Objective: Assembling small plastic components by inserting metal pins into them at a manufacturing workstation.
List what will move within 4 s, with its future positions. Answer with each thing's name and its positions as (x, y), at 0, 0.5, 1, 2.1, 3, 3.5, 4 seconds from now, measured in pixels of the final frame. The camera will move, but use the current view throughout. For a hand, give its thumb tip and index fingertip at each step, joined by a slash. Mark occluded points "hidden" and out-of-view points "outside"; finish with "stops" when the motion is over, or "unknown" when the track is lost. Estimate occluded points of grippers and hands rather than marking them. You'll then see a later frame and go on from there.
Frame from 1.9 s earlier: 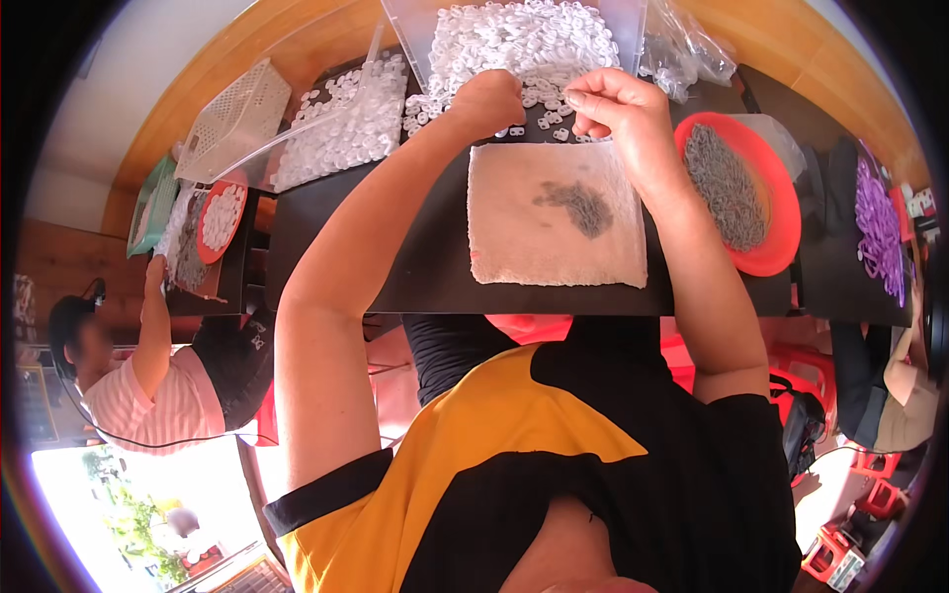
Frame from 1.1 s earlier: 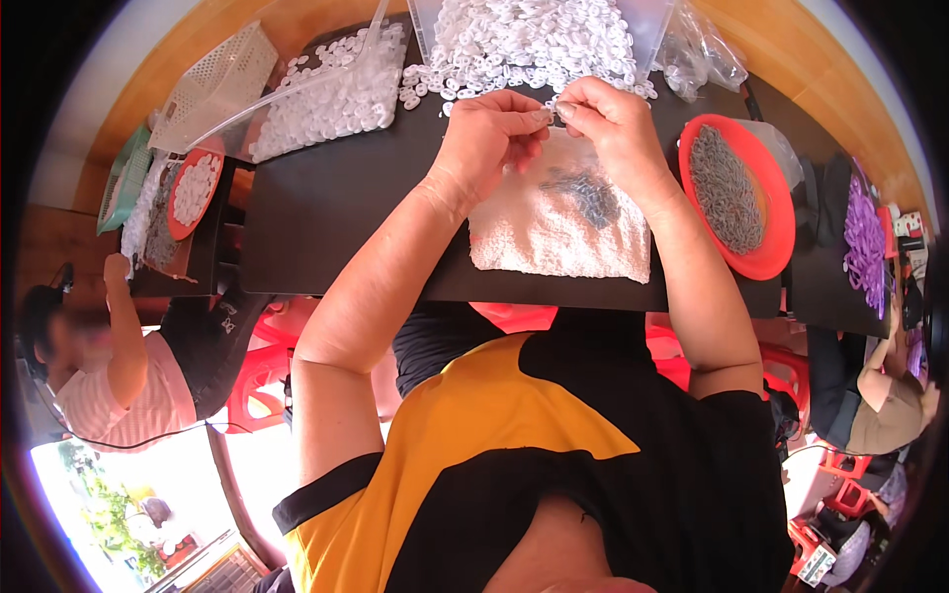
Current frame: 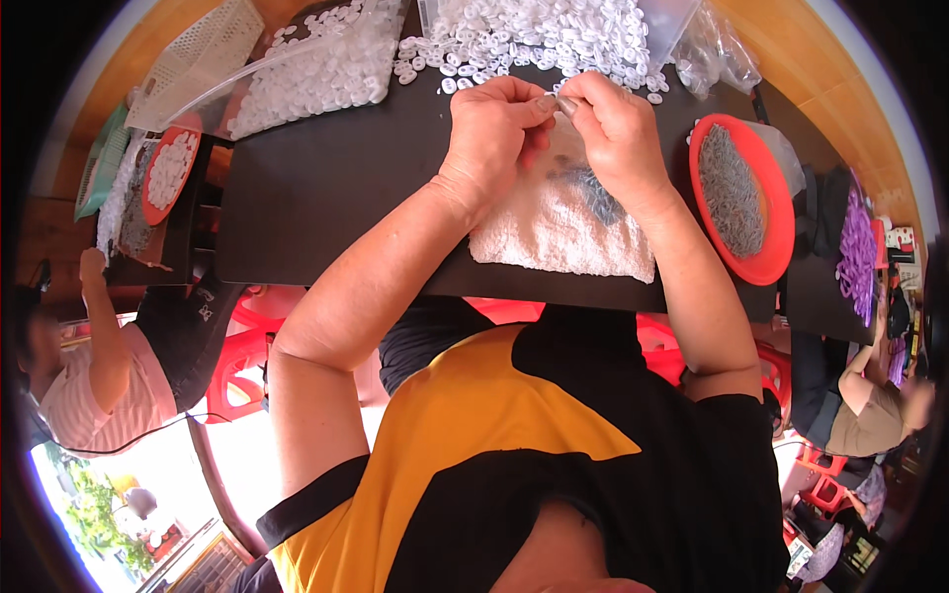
left hand: (552, 99)/(553, 107) (552, 96)/(551, 100) (553, 105)/(548, 113) (542, 112)/(546, 110) (523, 127)/(527, 124) (552, 99)/(553, 103) (553, 96)/(554, 102)
right hand: (576, 104)/(569, 95) (585, 101)/(576, 92) (581, 111)/(572, 103) (647, 91)/(660, 87) (662, 88)/(655, 84) (658, 93)/(649, 87) (593, 96)/(575, 78)

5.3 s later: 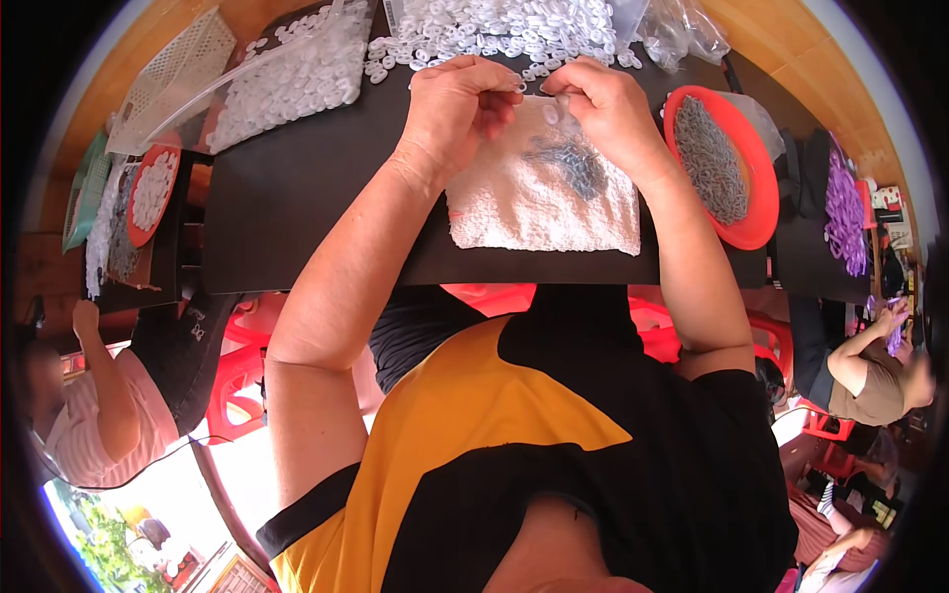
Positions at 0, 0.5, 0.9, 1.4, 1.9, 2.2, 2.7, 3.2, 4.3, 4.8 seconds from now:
small white plastic insert: (522, 86) (519, 90) (521, 90) (527, 92) (532, 94) (531, 93) (544, 89) (554, 105) (561, 120) (559, 112)
white oval plastic shell: (552, 114) (551, 115) (549, 108) (557, 85) (548, 82) (546, 81) (554, 83) (560, 96) (555, 110) (555, 101)
left hand: (508, 77)/(512, 82) (505, 80)/(511, 84) (504, 81)/(510, 84) (515, 86)/(517, 87) (523, 86)/(521, 86) (524, 86)/(522, 87) (542, 96)/(535, 83) (559, 116)/(554, 85) (567, 127)/(564, 97) (566, 119)/(562, 89)
right hand: (568, 96)/(555, 90) (574, 105)/(558, 101) (564, 106)/(547, 104) (558, 92)/(546, 83) (561, 88)/(541, 68) (559, 88)/(541, 69) (564, 86)/(550, 74) (575, 91)/(561, 92) (570, 102)/(570, 117) (572, 93)/(566, 109)

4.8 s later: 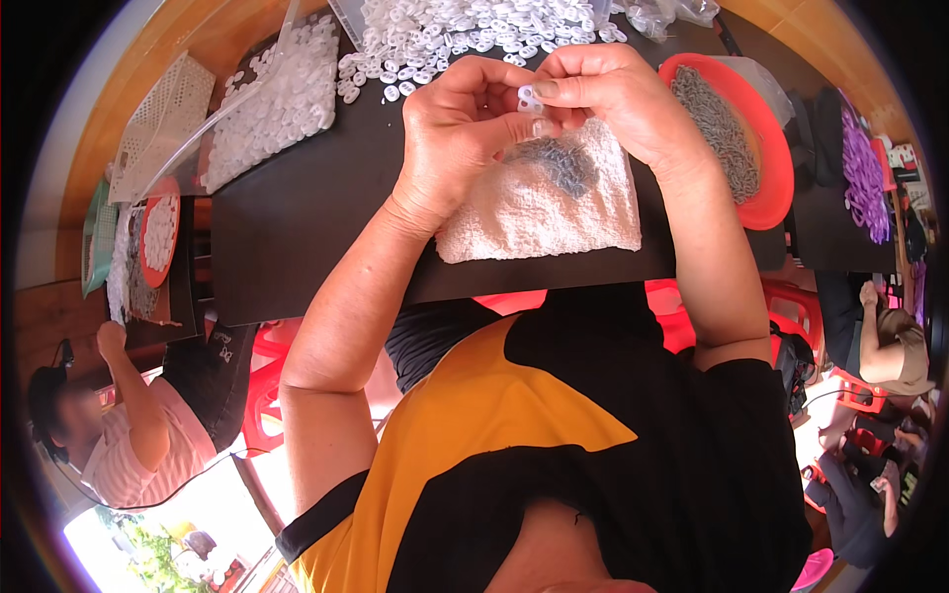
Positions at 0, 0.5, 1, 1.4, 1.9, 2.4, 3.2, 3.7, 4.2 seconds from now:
small white plastic insert: (532, 107) (531, 107) (528, 110) (527, 109) (519, 117) (510, 112) (514, 83) (510, 88) (493, 78)
white oval plastic shell: (528, 95) (527, 96) (525, 101) (523, 100) (517, 111) (508, 108) (517, 74) (516, 81) (537, 73)
left hand: (541, 114)/(532, 82) (545, 124)/(531, 85) (548, 126)/(525, 94) (547, 126)/(523, 90) (547, 133)/(518, 102) (539, 123)/(519, 99) (507, 84)/(508, 89) (504, 86)/(510, 93) (476, 74)/(484, 82)
right hand: (543, 84)/(541, 101) (542, 82)/(538, 101) (538, 88)/(535, 110) (537, 88)/(530, 109) (527, 98)/(528, 120) (522, 91)/(517, 116) (526, 74)/(521, 76) (526, 80)/(524, 86) (543, 66)/(541, 74)

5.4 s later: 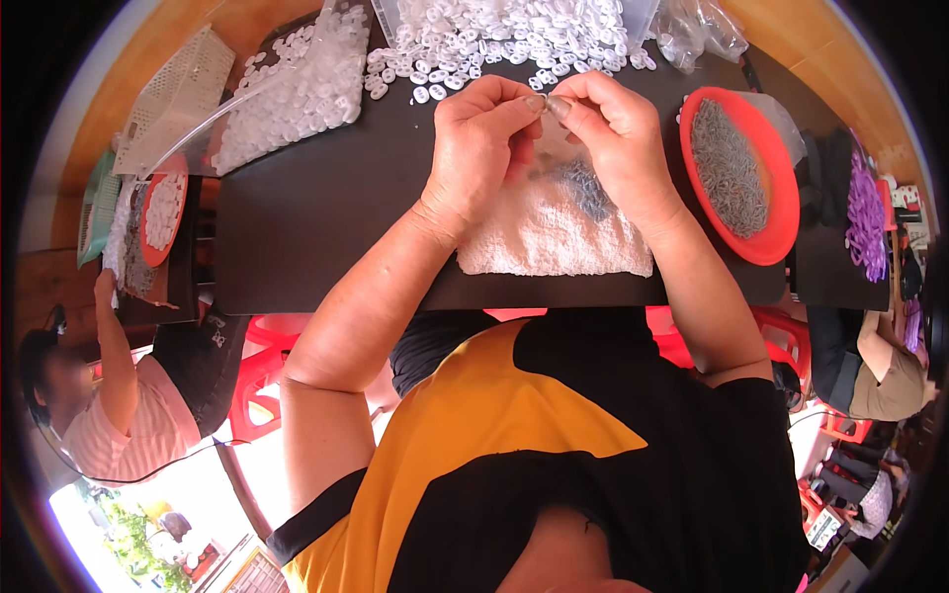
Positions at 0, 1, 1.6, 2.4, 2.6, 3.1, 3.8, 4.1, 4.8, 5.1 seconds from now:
small white plastic insert: (541, 99) (547, 92) (550, 91) (562, 129) (558, 129) (554, 138) (555, 140) (549, 143) (559, 100) (546, 100)
white oval plastic shell: (549, 101) (563, 84) (561, 87) (562, 121) (557, 123) (554, 134) (554, 134) (549, 137) (560, 89) (552, 95)
left hand: (534, 100)/(539, 107) (535, 90)/(535, 97) (546, 101)/(544, 92) (581, 149)/(571, 108) (581, 151)/(568, 115) (576, 155)/(563, 133) (583, 162)/(558, 135) (578, 164)/(547, 141) (565, 121)/(553, 90) (539, 103)/(541, 105)
right hand: (561, 105)/(557, 101) (574, 93)/(562, 70) (580, 90)/(565, 90) (576, 110)/(569, 130) (573, 114)/(564, 134) (573, 122)/(559, 139) (569, 123)/(560, 139) (565, 125)/(558, 144) (573, 94)/(566, 110) (564, 97)/(562, 101)

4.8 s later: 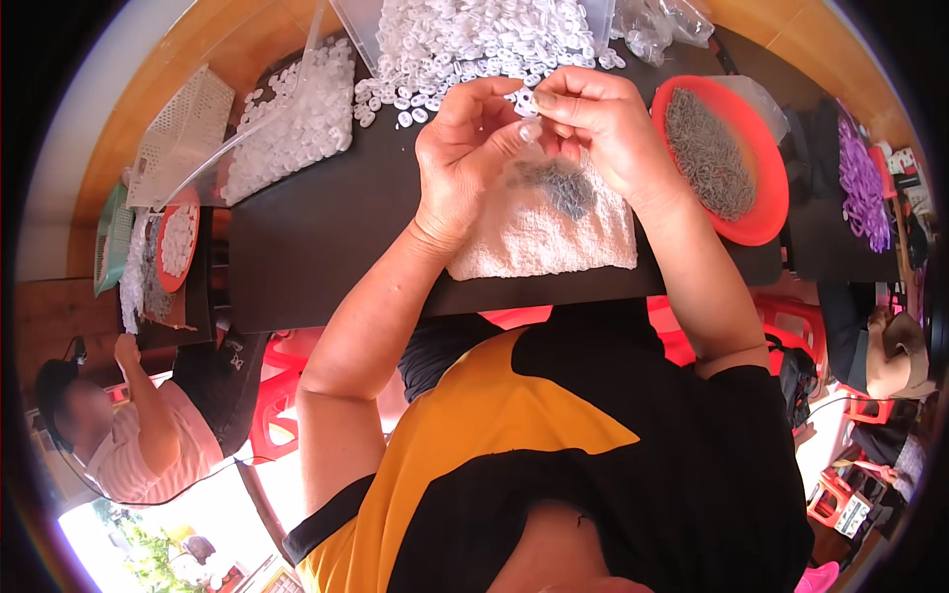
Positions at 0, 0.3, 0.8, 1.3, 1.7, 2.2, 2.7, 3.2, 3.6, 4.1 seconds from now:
small white plastic insert: (525, 108) (515, 110) (511, 113) (517, 114) (520, 120) (487, 99) (487, 98) (489, 99) (488, 97) (463, 87)
white oval plastic shell: (525, 98) (519, 104) (525, 106) (556, 138) stops
left hand: (532, 127)/(519, 100) (509, 113)/(512, 116) (500, 115)/(507, 121) (508, 116)/(512, 128) (520, 123)/(522, 129) (476, 98)/(480, 108) (479, 96)/(480, 106) (477, 96)/(481, 107) (477, 96)/(479, 106) (450, 88)/(461, 95)
right hand: (537, 101)/(535, 116) (530, 105)/(530, 109) (540, 101)/(539, 102) (545, 109)/(539, 104) (536, 117)/(535, 117) (537, 51)/(532, 44) (521, 43)/(513, 42) (524, 50)/(518, 49) (515, 57)/(514, 51) (520, 127)/(524, 124)

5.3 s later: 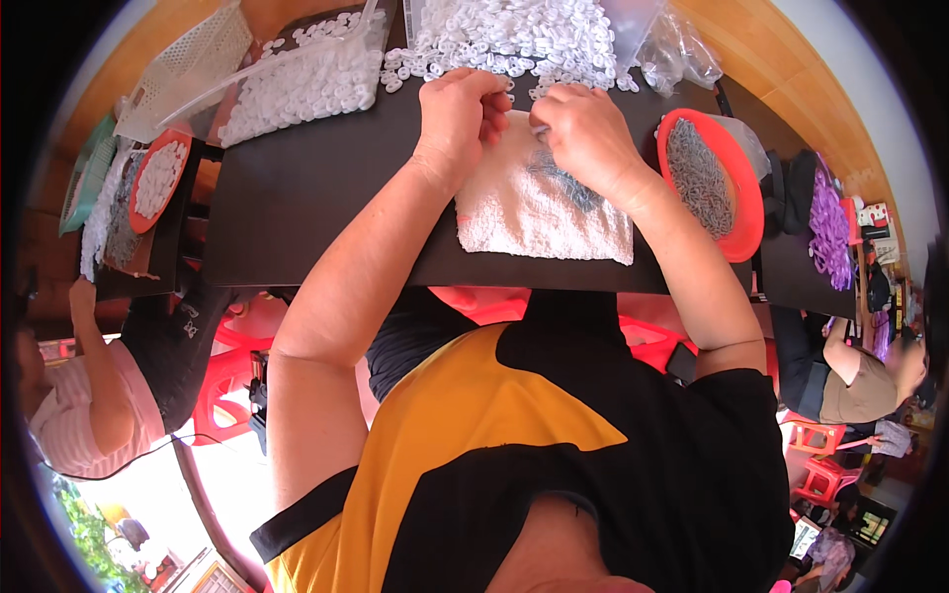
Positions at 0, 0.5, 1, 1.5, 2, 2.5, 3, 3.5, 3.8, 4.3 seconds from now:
small white plastic insert: (509, 86) (539, 92) (541, 95) (547, 113) (541, 113) (539, 107) (548, 113) (546, 111) (539, 118) (555, 119)
white oval plastic shell: (538, 92) (547, 83) (550, 89) (551, 105) (545, 104) (547, 98) (549, 101) (546, 99) (540, 109) (554, 108)
left hand: (498, 82)/(501, 90) (533, 94)/(530, 102) (545, 105)/(540, 96) (558, 123)/(553, 99) (556, 122)/(548, 96) (547, 115)/(547, 91) (547, 119)/(545, 94) (548, 118)/(548, 94) (545, 121)/(542, 99) (563, 132)/(553, 101)
right hand: (552, 120)/(543, 114) (562, 84)/(549, 78) (563, 89)/(552, 86) (567, 101)/(555, 103) (561, 103)/(552, 113) (560, 99)/(554, 113) (566, 97)/(556, 109) (564, 95)/(554, 107) (554, 105)/(549, 117) (568, 104)/(562, 119)

